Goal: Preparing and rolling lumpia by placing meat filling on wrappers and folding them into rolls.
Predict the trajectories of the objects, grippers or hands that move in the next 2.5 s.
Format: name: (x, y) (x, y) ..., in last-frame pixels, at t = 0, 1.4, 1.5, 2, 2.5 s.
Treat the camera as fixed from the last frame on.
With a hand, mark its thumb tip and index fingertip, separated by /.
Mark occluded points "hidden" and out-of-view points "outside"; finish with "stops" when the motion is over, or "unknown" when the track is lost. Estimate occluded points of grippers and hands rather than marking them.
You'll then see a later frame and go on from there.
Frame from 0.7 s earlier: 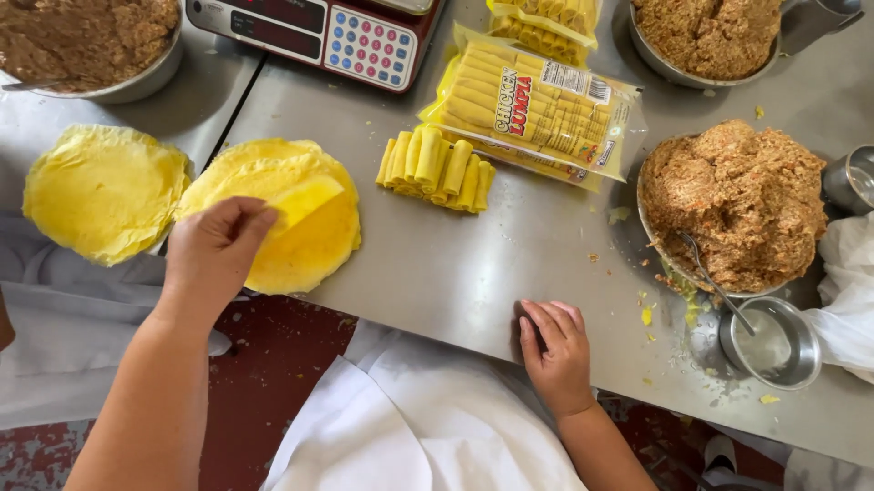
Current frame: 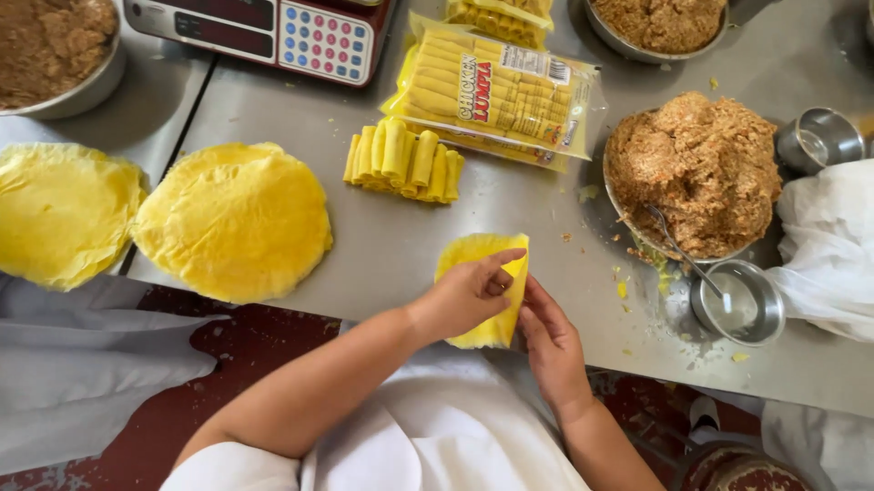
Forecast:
left hand: (504, 299)/(520, 255) (521, 322)/(520, 318) (524, 315)/(524, 314) (525, 327)/(524, 317) (523, 334)/(525, 332)
right hand: (527, 311)/(527, 278) (528, 328)/(533, 316) (516, 336)/(529, 316) (538, 331)/(542, 313) (536, 336)/(537, 327)

